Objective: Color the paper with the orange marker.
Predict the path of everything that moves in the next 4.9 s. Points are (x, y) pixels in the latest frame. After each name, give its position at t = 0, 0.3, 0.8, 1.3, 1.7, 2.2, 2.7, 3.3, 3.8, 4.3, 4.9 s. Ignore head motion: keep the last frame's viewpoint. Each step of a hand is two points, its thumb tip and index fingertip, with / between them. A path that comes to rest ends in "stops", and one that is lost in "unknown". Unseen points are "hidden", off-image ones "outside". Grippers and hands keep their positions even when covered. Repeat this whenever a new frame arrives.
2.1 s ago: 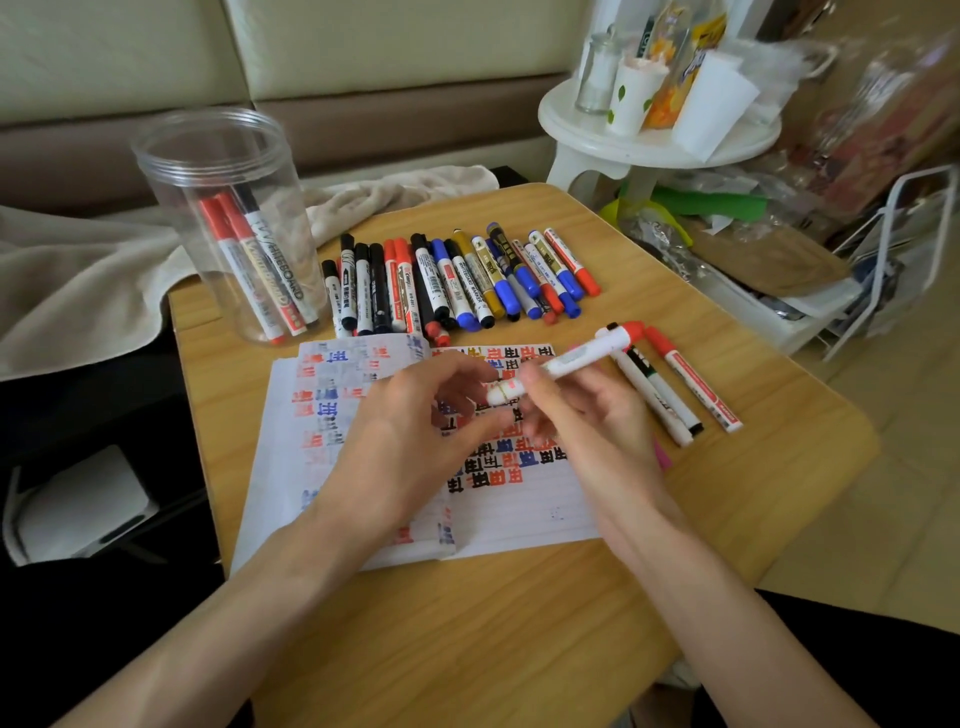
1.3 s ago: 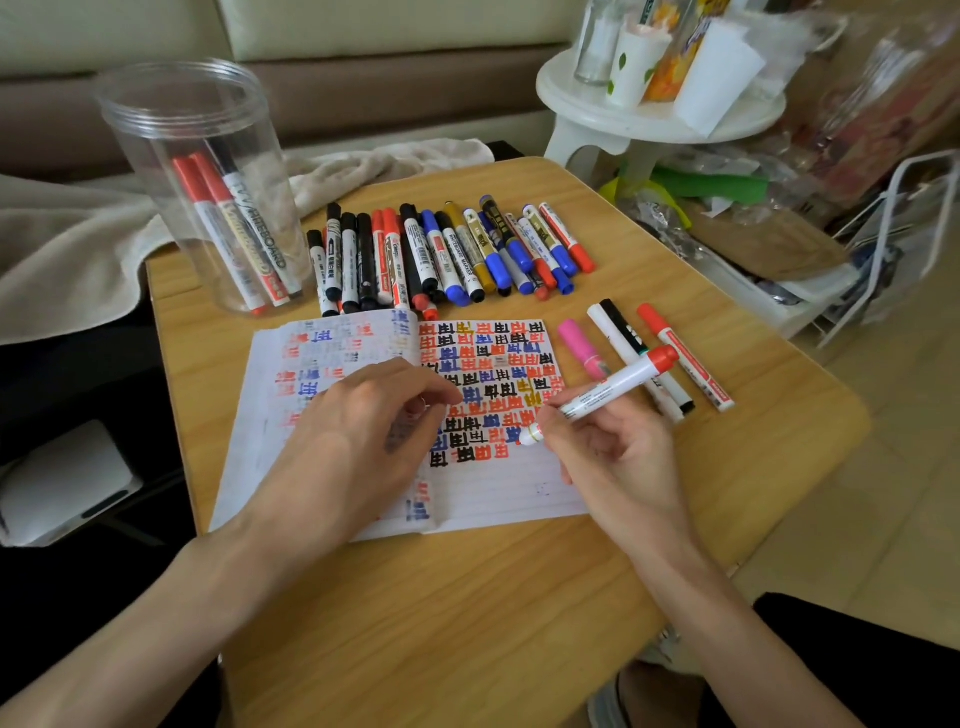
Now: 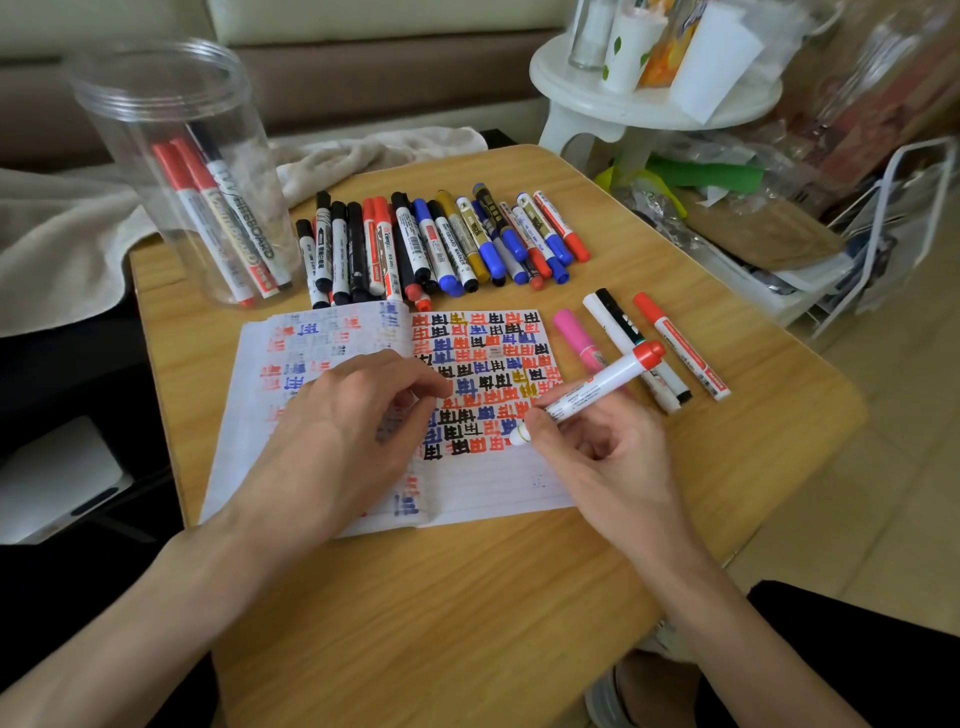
white marker with orange-red cap: (588, 392) (599, 389) (591, 392) (593, 391) (590, 392) (597, 390) (602, 387) (613, 379) (559, 369) (504, 348) (471, 317)
left hand: (429, 400)/(450, 389) (426, 400)/(449, 390) (427, 401)/(450, 388) (426, 400)/(451, 389) (428, 402)/(452, 391) (429, 403)/(451, 392) (428, 403)/(451, 394) (427, 402)/(450, 391) (437, 394)/(457, 384) (454, 372)/(470, 354) (461, 367)/(452, 304)
right hand: (529, 421)/(536, 415) (538, 415)/(541, 411) (528, 422)/(537, 418) (535, 414)/(540, 411) (528, 416)/(534, 408) (539, 410)/(541, 411) (540, 409)/(544, 410) (559, 390)/(552, 397) (541, 349)/(600, 284) (471, 330)/(529, 256) (472, 307)/(514, 208)

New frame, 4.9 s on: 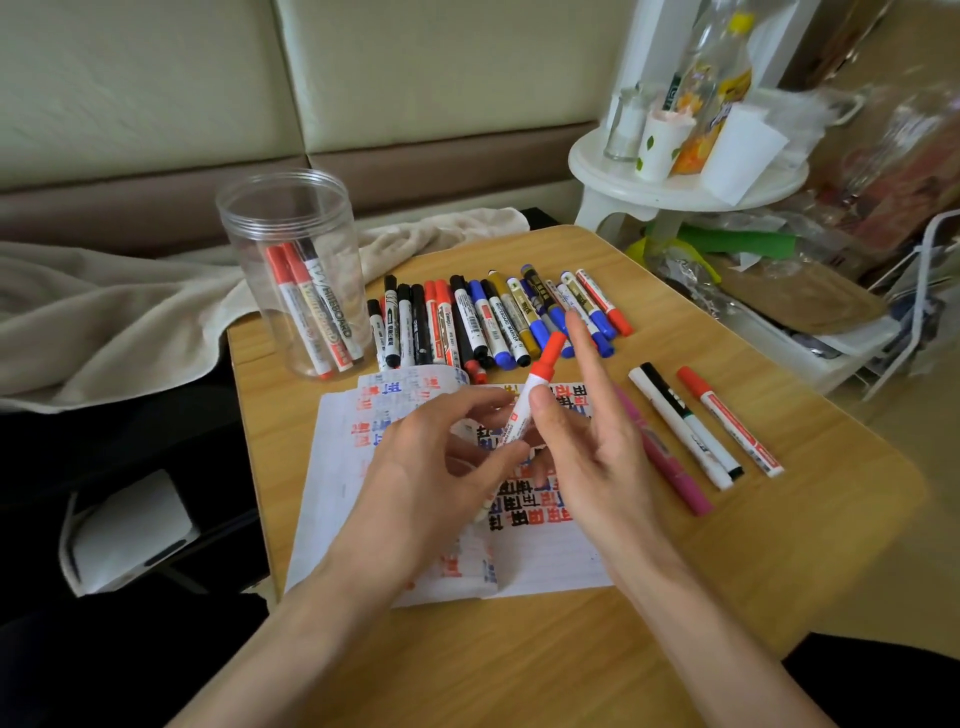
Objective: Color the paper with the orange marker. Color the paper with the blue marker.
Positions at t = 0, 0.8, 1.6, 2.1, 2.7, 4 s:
white marker with orange-red cap: (530, 396) (395, 289) (190, 89) (193, 75) (273, 240) (308, 310)
left hand: (526, 446)/(517, 388) (424, 303)/(422, 282) (197, 90)/(143, 10) (204, 92)/outside (273, 180)/(260, 154) (490, 366)/(514, 347)
right hand: (538, 393)/(574, 309) (506, 423)/(499, 389) (468, 436)/(455, 402) (460, 426)/(450, 396) (460, 423)/(448, 393) (556, 376)/(558, 350)

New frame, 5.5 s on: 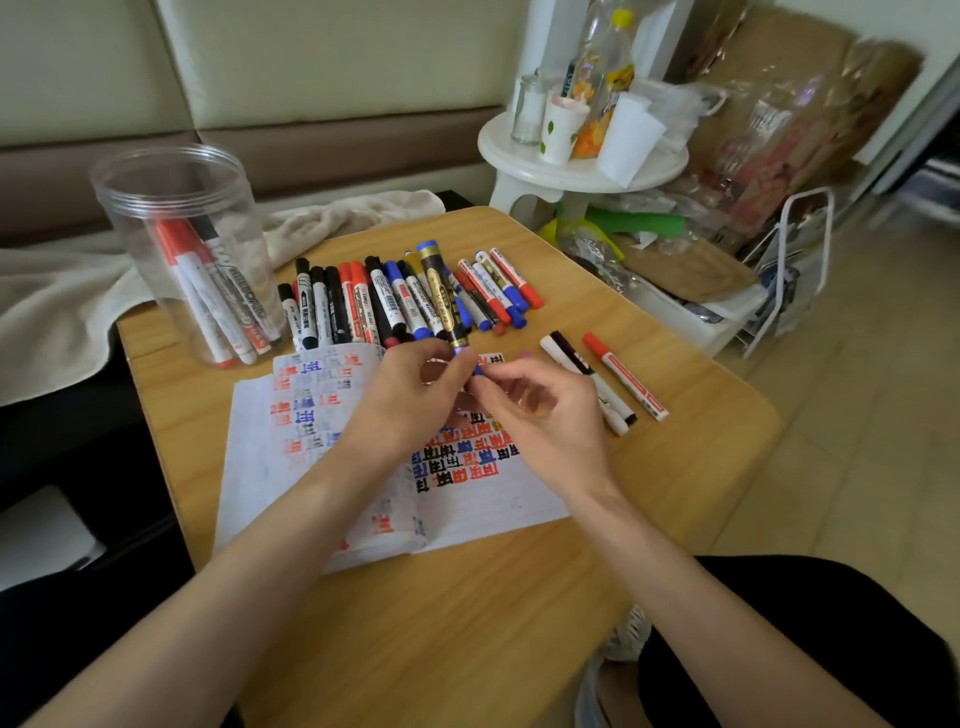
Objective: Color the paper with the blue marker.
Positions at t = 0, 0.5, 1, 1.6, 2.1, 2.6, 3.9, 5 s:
blue marker with black and gold barrel: (446, 300) (608, 353) (568, 406) (572, 412) stops
blue marker cap: (475, 369) (439, 418) (395, 449) (433, 448) (435, 461) stops
left hand: (472, 348)/(477, 371) (442, 407)/(446, 440) (417, 455)/(419, 440) (456, 456)/(457, 437) (457, 468)/(454, 448) stops
right hand: (482, 383)/(481, 374) (584, 347)/(570, 366) (525, 421)/(524, 428) (527, 428)/(528, 436) (522, 433)/(521, 437) stops

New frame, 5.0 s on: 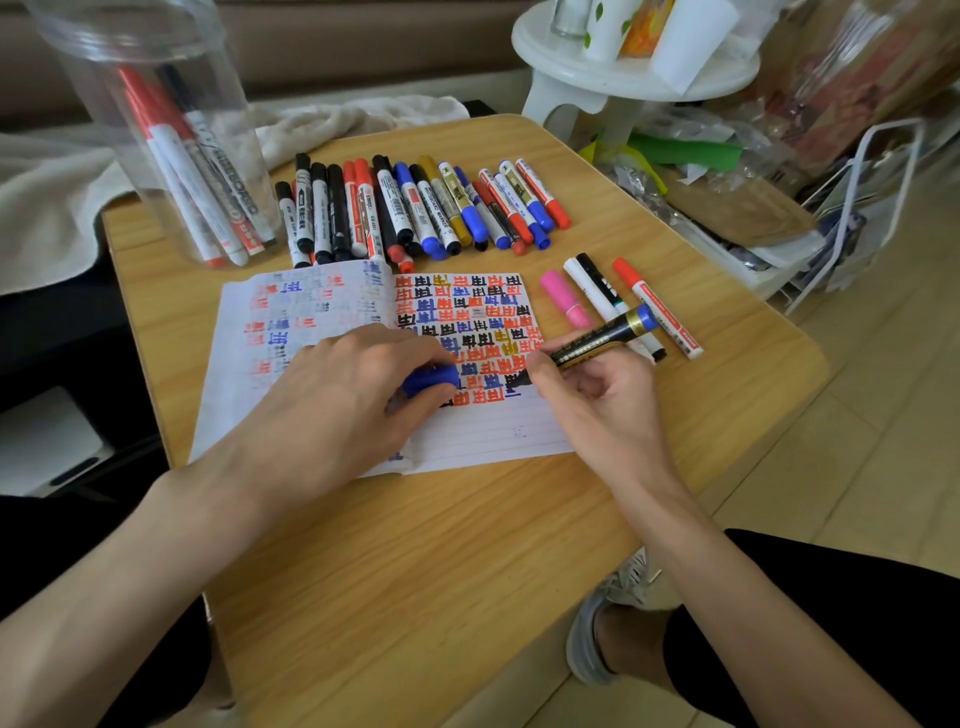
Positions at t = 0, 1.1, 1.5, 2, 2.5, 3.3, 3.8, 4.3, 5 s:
blue marker with black and gold barrel: (588, 344) (597, 341) (595, 344) (580, 330) (534, 339) (482, 340) (459, 327) (316, 148) outside
blue marker cap: (430, 380) (430, 378) (430, 379) (441, 370) (440, 357) (402, 334) (376, 325) (219, 56) outside
left hand: (450, 383)/(455, 362) (452, 383)/(455, 362) (451, 382)/(455, 361) (458, 384)/(464, 348) (460, 370)/(458, 347) (423, 344)/(430, 314) (396, 331)/(402, 303) (258, 87)/(259, 68) outside
right hand: (532, 359)/(530, 361) (543, 357)/(538, 373) (542, 363)/(543, 381) (530, 346)/(532, 337) (486, 361)/(486, 348) (501, 351)/(496, 320) (478, 324)/(470, 298) (414, 304)/(419, 227) (361, 312)/(352, 275)

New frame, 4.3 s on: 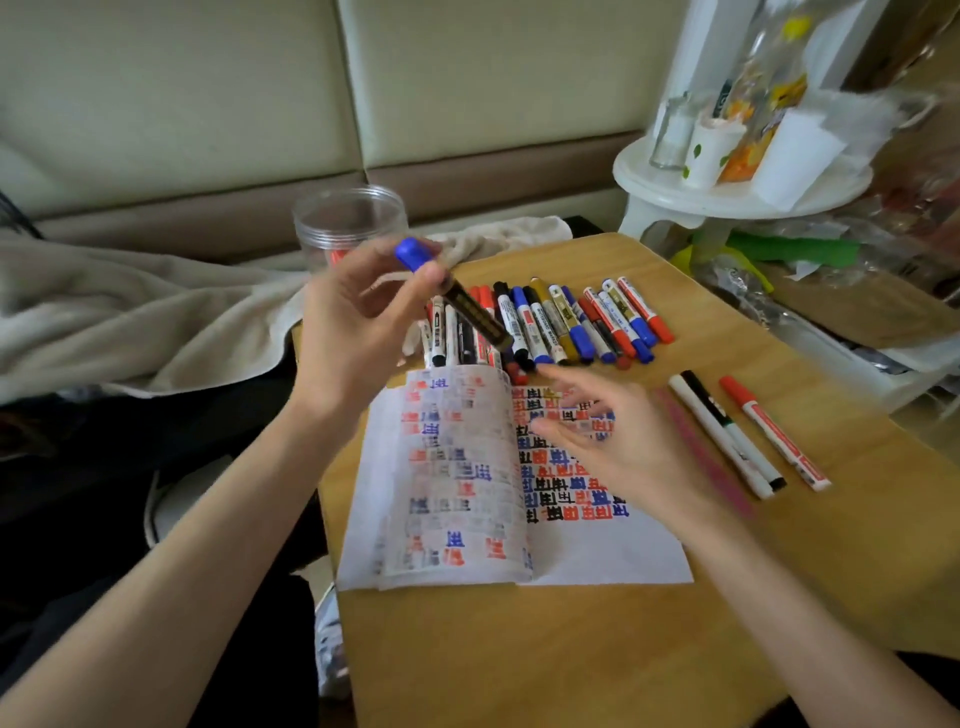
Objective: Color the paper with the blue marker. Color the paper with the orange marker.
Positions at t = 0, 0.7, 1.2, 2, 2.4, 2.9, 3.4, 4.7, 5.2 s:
blue marker with black and gold barrel: (468, 306) (351, 193) (375, 289) (362, 305) stops
blue marker cap: (415, 257) (325, 118) (325, 180) (324, 263) stops
orange marker with printed white barrel: (643, 308) (643, 308) (643, 308) (643, 308) (643, 308) (656, 305) (597, 372) (725, 459) (725, 465)
orange marker cap: (662, 330) (662, 330) (662, 330) (662, 330) (662, 330) (677, 322) (625, 420) (540, 463) (532, 468)
left hand: (438, 275)/(438, 259) (337, 132)/(325, 91) (357, 189)/(360, 199) (538, 374)/(548, 357) (527, 369)/(540, 359) (517, 381)/(532, 373) (614, 397)/(629, 425) (550, 477)/(551, 458) (551, 481)/(551, 459)
right hand: (532, 424)/(538, 357) (483, 425)/(476, 391) (485, 423)/(477, 392) (563, 387)/(560, 356) (658, 341)/(669, 323) (678, 323)/(689, 328) (618, 435)/(627, 427) (666, 464)/(662, 475) (666, 468)/(673, 488)

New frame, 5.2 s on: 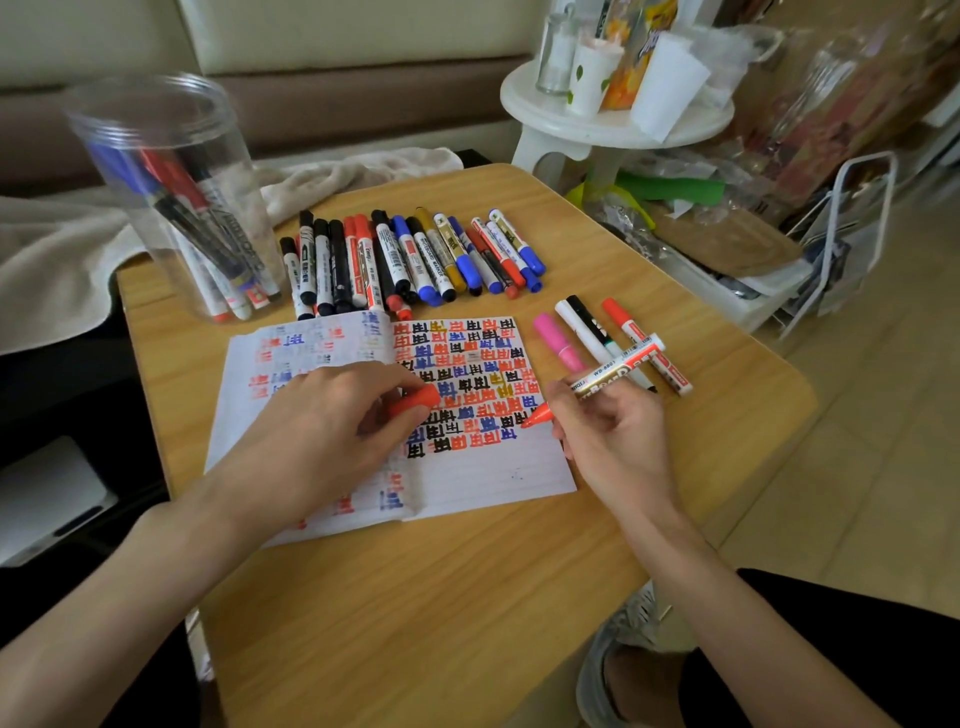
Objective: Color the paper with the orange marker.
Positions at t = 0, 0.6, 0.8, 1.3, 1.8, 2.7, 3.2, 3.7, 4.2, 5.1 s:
orange marker with printed white barrel: (602, 377) (596, 379) (596, 378) (596, 380) (601, 382) (596, 381) (598, 379) (605, 377) (609, 376) (524, 381)
orange marker cap: (413, 401) (418, 403) (419, 402) (418, 403) (418, 403) (418, 402) (417, 404) (419, 403) (425, 401) (441, 392)
left hand: (432, 411)/(434, 390) (434, 414)/(435, 389) (431, 413)/(434, 389) (432, 412)/(434, 390) (433, 413)/(436, 389) (434, 413)/(433, 390) (434, 411)/(436, 392) (437, 412)/(438, 389) (438, 419)/(442, 388) (452, 408)/(452, 389)
right hand: (550, 387)/(556, 405) (546, 391)/(547, 407) (549, 390)/(550, 405) (548, 395)/(550, 410) (551, 397)/(553, 412) (544, 395)/(545, 406) (551, 391)/(550, 399) (559, 389)/(559, 407) (560, 389)/(557, 391) (491, 400)/(488, 380)

